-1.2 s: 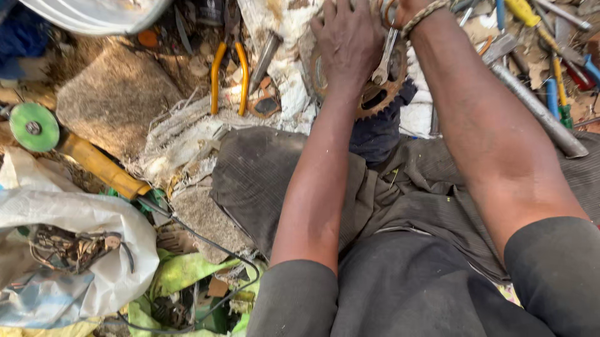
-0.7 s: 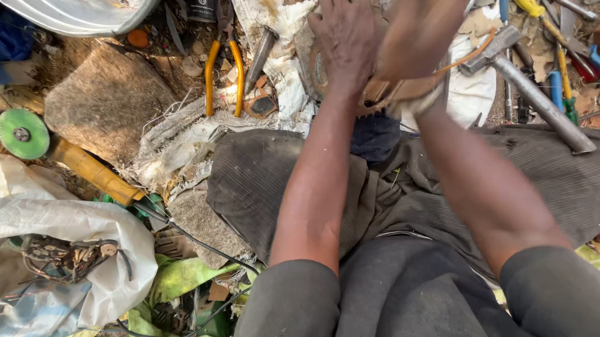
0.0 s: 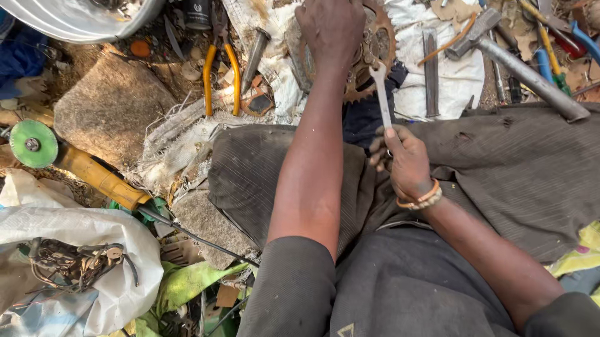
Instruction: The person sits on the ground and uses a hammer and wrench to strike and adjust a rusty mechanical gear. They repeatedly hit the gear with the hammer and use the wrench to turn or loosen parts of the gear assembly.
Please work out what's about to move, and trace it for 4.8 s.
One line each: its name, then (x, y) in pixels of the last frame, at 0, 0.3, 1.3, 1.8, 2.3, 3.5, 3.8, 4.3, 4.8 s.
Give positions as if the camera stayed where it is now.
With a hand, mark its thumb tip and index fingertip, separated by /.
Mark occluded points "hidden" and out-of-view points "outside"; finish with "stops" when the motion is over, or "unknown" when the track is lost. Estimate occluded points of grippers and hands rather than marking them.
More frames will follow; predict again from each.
silver combination wrench: (383, 105) (373, 102) (377, 95) (405, 57) hidden hidden (368, 91) (412, 45) (400, 57)
rusty sprocket gear assembly: (349, 51) (347, 50) (350, 51) (348, 50) (347, 43) (346, 50) (350, 43) (350, 47) (348, 34)
left hand: outside/(339, 1) outside/(340, 5) outside/(340, 9) outside outside outside outside outside outside
right hand: (389, 127)/(377, 131) (376, 127)/(365, 131) (372, 116)/(365, 121) (435, 8)/(434, 28) unknown

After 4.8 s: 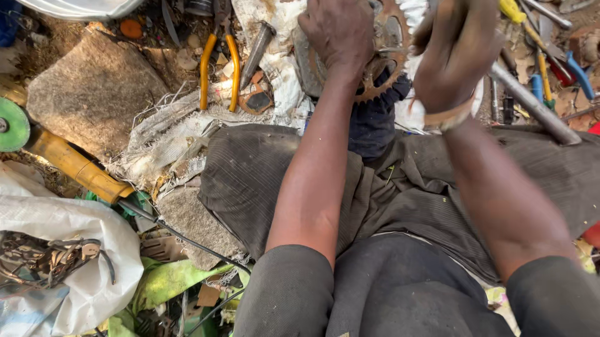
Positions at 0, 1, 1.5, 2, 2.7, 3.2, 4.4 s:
silver combination wrench: (408, 77) (380, 100) (418, 67) (430, 86) (446, 112) (454, 127) (444, 127)
rusty sprocket gear assembly: (361, 49) (356, 55) (354, 53) (348, 54) (351, 60) (364, 50) (361, 55)
left hand: (351, 1)/(344, 5) (349, 1)/(340, 2) outside outside/(334, 12) (379, 64)/(379, 51) (387, 65)/(385, 47) (394, 54)/(387, 42)

